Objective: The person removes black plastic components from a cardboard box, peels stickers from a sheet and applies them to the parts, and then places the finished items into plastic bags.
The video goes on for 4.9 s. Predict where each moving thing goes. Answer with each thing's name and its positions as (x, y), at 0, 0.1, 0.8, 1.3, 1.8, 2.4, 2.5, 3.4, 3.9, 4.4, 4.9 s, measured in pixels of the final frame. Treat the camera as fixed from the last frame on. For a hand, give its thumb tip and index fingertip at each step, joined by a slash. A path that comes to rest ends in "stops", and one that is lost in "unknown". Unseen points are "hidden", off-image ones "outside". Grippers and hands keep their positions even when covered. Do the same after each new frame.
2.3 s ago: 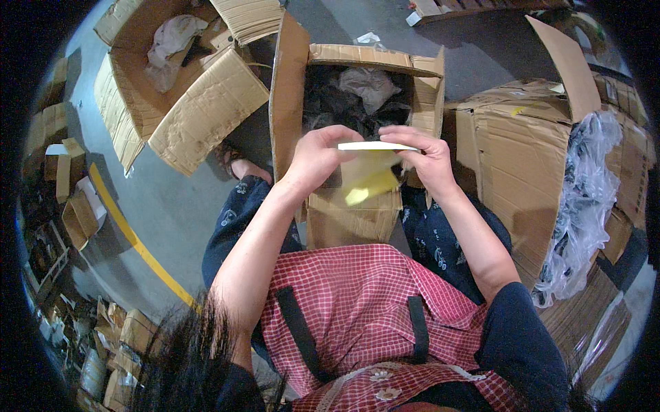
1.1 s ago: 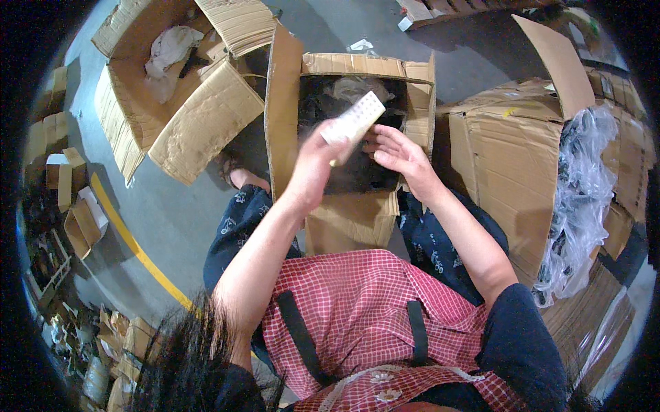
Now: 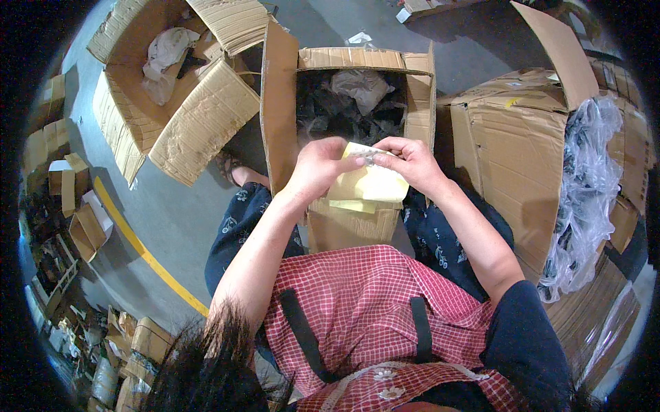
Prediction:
yellow-backed sticker sheet: (367, 179) (365, 181) (367, 197) (364, 190) (363, 188) (365, 188) (365, 194) (330, 202) stops
crumpled translucent plastic bag: (362, 89) (362, 89) (362, 89) (362, 89) (362, 89) (362, 89) (362, 89) (362, 89) (362, 89) (362, 89) (340, 87)
open cardboard box of black parts: (351, 130) (351, 130) (351, 130) (351, 130) (351, 130) (351, 130) (351, 130) (340, 135) (353, 131) (346, 125) (331, 128)
left hand: (361, 163)/(355, 155) (361, 161)/(356, 152) (354, 157)/(350, 161) (354, 159)/(354, 158) (352, 156)/(354, 145) (333, 157)/(329, 142) (324, 152)/(320, 137) (303, 120)/(291, 107) (303, 116)/(284, 102) (310, 121)/(286, 106) (303, 116)/(279, 107)
right hand: (375, 159)/(370, 155) (374, 160)/(369, 158) (370, 167)/(366, 163) (373, 162)/(367, 158) (375, 159)/(370, 149) (371, 166)/(370, 148) (369, 173)/(368, 158) (376, 130)/(374, 120) (397, 120)/(407, 117) (385, 59)/(372, 30) (368, 75)/(368, 72)

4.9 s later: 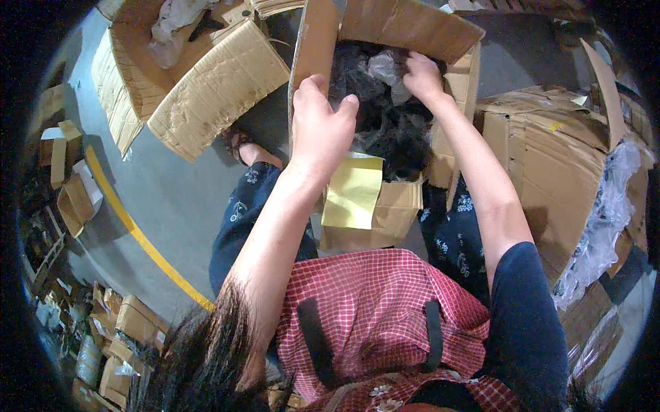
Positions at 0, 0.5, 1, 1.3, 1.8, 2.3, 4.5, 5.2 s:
bunch of black plastic parts: hidden hidden hidden hidden (436, 151) (448, 164) (460, 134) (474, 125)
clear plastic parts bag: hidden hidden hidden (404, 99) (437, 139) (452, 154) (401, 113) (396, 120)
crumpled translucent plastic bag: (390, 72) (432, 106) (449, 119) stops
open cardboard box of black parts: (379, 115) (380, 117) (384, 117) (380, 116) (388, 127) stops
left hand: (350, 96)/(319, 80) (354, 95)/(351, 90) (345, 81)/(311, 69) (333, 85)/(326, 79) (434, 149)/(414, 120) (425, 149)/(426, 140) (377, 99)/(386, 96) (348, 123)/(344, 114)
right hand: (406, 66)/(406, 62) (437, 105)/(435, 97) (390, 60)/(373, 42) (399, 90)/(399, 91) (455, 137)/(438, 131) (500, 133)/(443, 126) (451, 164)/(448, 136) (474, 146)/(468, 138)

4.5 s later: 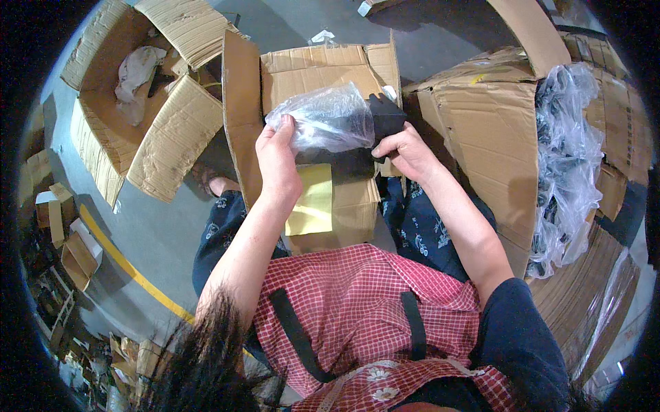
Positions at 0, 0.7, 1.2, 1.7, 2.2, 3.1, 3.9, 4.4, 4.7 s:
yellow-backed sticker sheet: (311, 200) (311, 200) (311, 200) (311, 200) (311, 200) (311, 200) (323, 190) (394, 354) (404, 375)
bunch of black plastic parts: (379, 119) (393, 107) (399, 103) (331, 137) (349, 156) (291, 113) (217, 121) (238, 346) (286, 389)
clear plastic parts bag: (322, 119) (323, 127) (294, 149) (294, 149) (294, 149) (294, 149) (294, 149) (294, 149) hidden
left hand: (289, 116)/(298, 110) (280, 143)/(275, 135) (300, 141)/(282, 104) (352, 145)/(348, 142) (362, 185)/(353, 185) (301, 142)/(300, 154) (242, 137)/(257, 139) (276, 355)/(288, 329) (329, 391)/(328, 368)
right hand: (378, 150)/(371, 125) (399, 126)/(391, 120) (398, 123)/(393, 117) (334, 183)/(337, 149) (341, 160)/(337, 141) (347, 145)/(343, 149) (348, 163)/(342, 155) (445, 339)/(455, 317) (451, 358)/(463, 344)

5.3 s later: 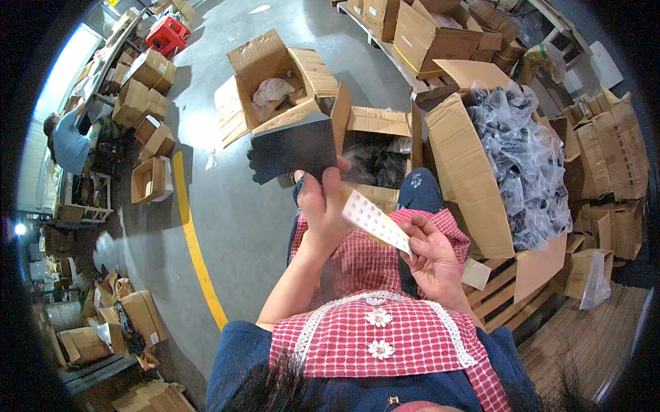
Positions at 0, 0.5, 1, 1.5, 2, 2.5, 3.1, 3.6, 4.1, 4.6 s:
yellow-backed sticker sheet: (375, 220) (372, 234) (371, 235) (334, 258) (329, 267) (339, 274) (346, 277) (374, 243) (373, 253) (365, 257)
bunch of black plastic parts: (294, 150) (305, 156) (324, 155) (376, 167) (378, 173) (386, 185) (391, 185) (343, 129) (358, 138) (369, 153)
left hand: (330, 171)/(338, 171) (346, 179)/(338, 173) (358, 183)/(348, 186) (360, 196)/(359, 201) (371, 216)/(354, 201) (381, 215)/(369, 231) (384, 221)/(369, 228) (359, 172)/(352, 164) (367, 182)/(357, 167) (369, 190)/(362, 185)
right hand: (414, 237)/(413, 216) (384, 228)/(391, 202) (389, 225)/(390, 219) (415, 199)/(415, 192) (417, 192)/(424, 185) (417, 207)/(414, 185) (421, 182)/(426, 172) (376, 211)/(387, 194) (382, 211)/(384, 196) (391, 221)/(395, 212)

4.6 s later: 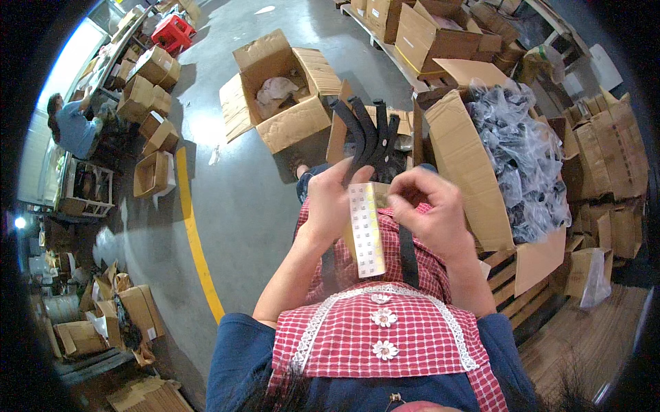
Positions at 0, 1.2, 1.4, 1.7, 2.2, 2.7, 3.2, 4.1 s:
yellow-backed sticker sheet: (365, 229) (358, 272) (360, 268) (363, 264) (363, 256) (359, 249) (357, 251) (330, 199)
bunch of black plastic parts: (369, 138) (399, 218) (405, 217) (402, 220) (403, 217) (404, 221) (402, 225) (395, 237)
left hand: (369, 172)/(363, 168) (383, 236)/(385, 228) (388, 235)/(386, 228) (391, 234)/(387, 231) (393, 227)/(389, 223) (394, 225)/(383, 222) (391, 224)/(377, 221) (346, 173)/(350, 174)
right hand: (390, 199)/(394, 191) (417, 201)/(423, 196) (415, 203)/(417, 196) (420, 214)/(413, 205) (424, 219)/(415, 214) (418, 213)/(413, 196) (408, 212)/(414, 196) (406, 261)/(402, 223)

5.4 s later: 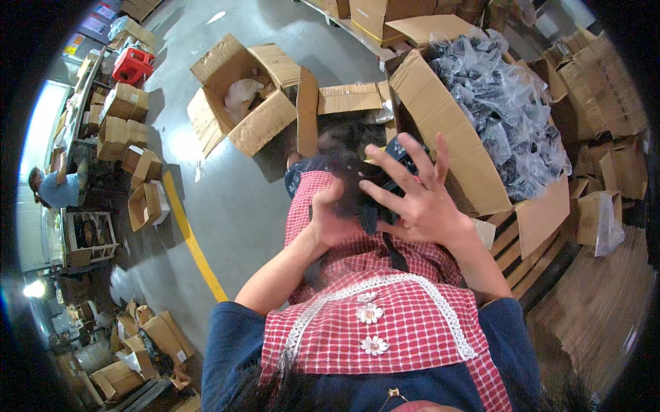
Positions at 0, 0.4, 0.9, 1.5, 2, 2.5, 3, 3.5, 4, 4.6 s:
bunch of black plastic parts: (366, 191) (386, 204) (396, 216) (400, 228) (390, 240) (389, 244) (384, 245) (387, 251) (389, 256) (379, 261)
left hand: (323, 179)/(374, 162) (381, 227)/(397, 163) (383, 224)/(395, 183) (389, 259)/(398, 175) (377, 226)/(388, 223) (367, 230)/(383, 220) (367, 227)/(381, 223) (365, 231)/(383, 208) (366, 243)/(381, 218) (367, 232)/(370, 220)
right hand: (377, 222)/(371, 186) (407, 179)/(412, 158) (407, 196)/(404, 186) (398, 214)/(400, 181) (407, 225)/(400, 190) (414, 229)/(407, 202) (415, 232)/(406, 204) (417, 241)/(402, 228) (409, 215)/(407, 218) (388, 232)/(385, 227)

